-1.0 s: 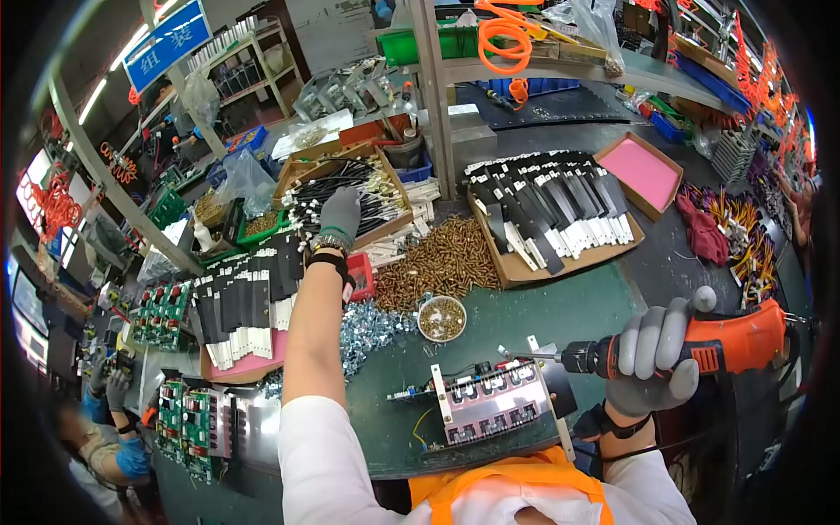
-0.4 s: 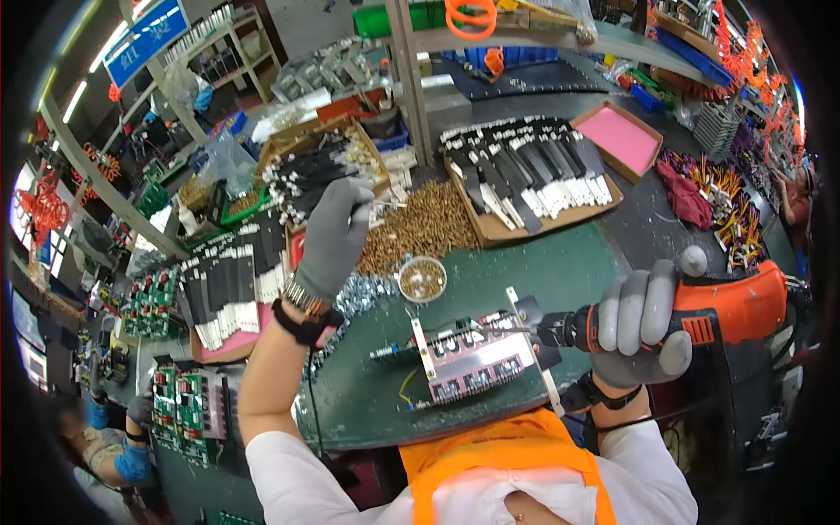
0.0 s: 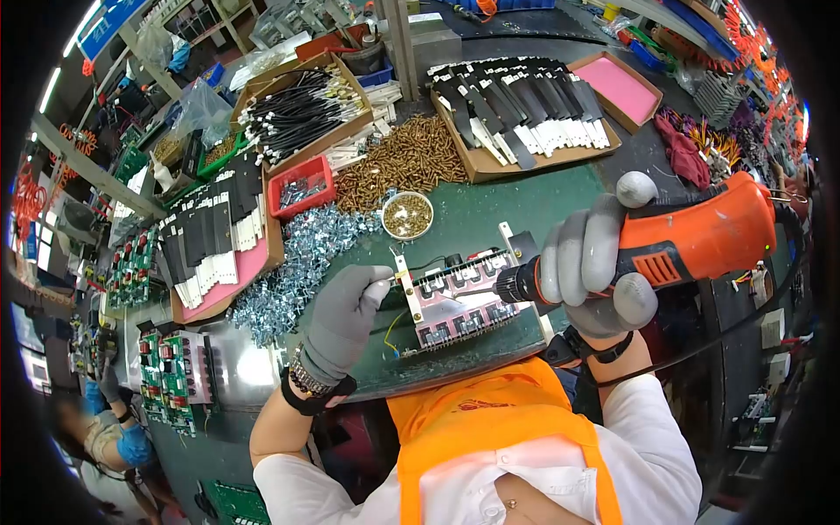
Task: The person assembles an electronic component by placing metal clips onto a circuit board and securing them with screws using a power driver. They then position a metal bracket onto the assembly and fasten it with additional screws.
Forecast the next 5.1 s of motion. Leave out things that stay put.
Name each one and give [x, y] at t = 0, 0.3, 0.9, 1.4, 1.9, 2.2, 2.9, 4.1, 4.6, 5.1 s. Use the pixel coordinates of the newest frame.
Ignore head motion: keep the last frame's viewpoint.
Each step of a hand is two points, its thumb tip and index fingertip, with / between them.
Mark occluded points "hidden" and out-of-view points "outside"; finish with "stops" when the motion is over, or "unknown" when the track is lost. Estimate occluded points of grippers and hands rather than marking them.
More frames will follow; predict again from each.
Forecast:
orange electric screwdriver: [643, 249] [642, 250] [579, 221] [586, 229] [593, 224] [600, 218] [572, 220] [508, 238] [511, 238] [598, 239]
circuit board assembly with heatsink and brackets: [462, 297] [462, 297] [456, 300] [451, 302] [451, 299] [453, 298] [451, 302] [422, 304] [423, 305] [469, 300]
short black wire with white connector: [378, 282] [327, 318] [332, 320] [331, 324] [345, 331] [348, 353] [339, 347] [344, 357] [346, 359] [352, 365]
left hand: [383, 285]/[386, 278] [407, 304]/[406, 294] [419, 316]/[419, 307] [417, 317]/[416, 308] [446, 345]/[448, 335] [436, 343]/[439, 332] [416, 329]/[422, 316] [425, 337]/[424, 331] [423, 338]/[425, 329] [415, 336]/[426, 324]
right hand: [636, 288]/[626, 152] [621, 298]/[599, 163] [545, 303]/[479, 197] [530, 312]/[470, 209] [557, 314]/[480, 197] [552, 305]/[500, 189] [502, 298]/[471, 192] [414, 325]/[394, 229] [434, 325]/[406, 187] [602, 238]/[593, 214]

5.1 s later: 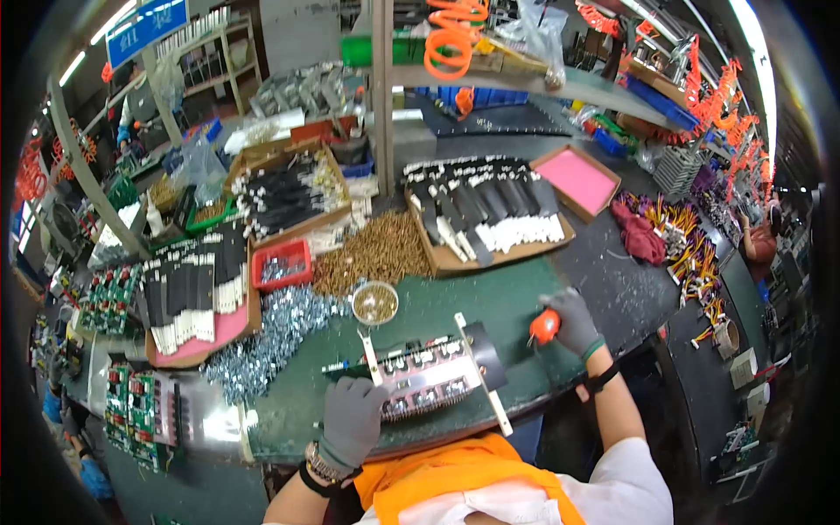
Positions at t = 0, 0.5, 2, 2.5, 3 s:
orange electric screwdriver: [547, 323] [571, 322] [554, 321] [651, 318] [604, 326]
circuit board assembly with heatsink and brackets: [427, 377] [419, 383] [445, 372] stops
short black wire with white connector: [322, 425] [354, 410] [490, 309] stops
left hand: [378, 405]/[388, 395] [351, 422]/[337, 397] [450, 393]/[436, 334] [451, 381]/[438, 340] [453, 379]/[440, 339]
right hand: [551, 322]/[542, 302] [429, 412]/[395, 355] [567, 313]/[558, 305] [618, 324]/[663, 272] [545, 368]/[554, 278]

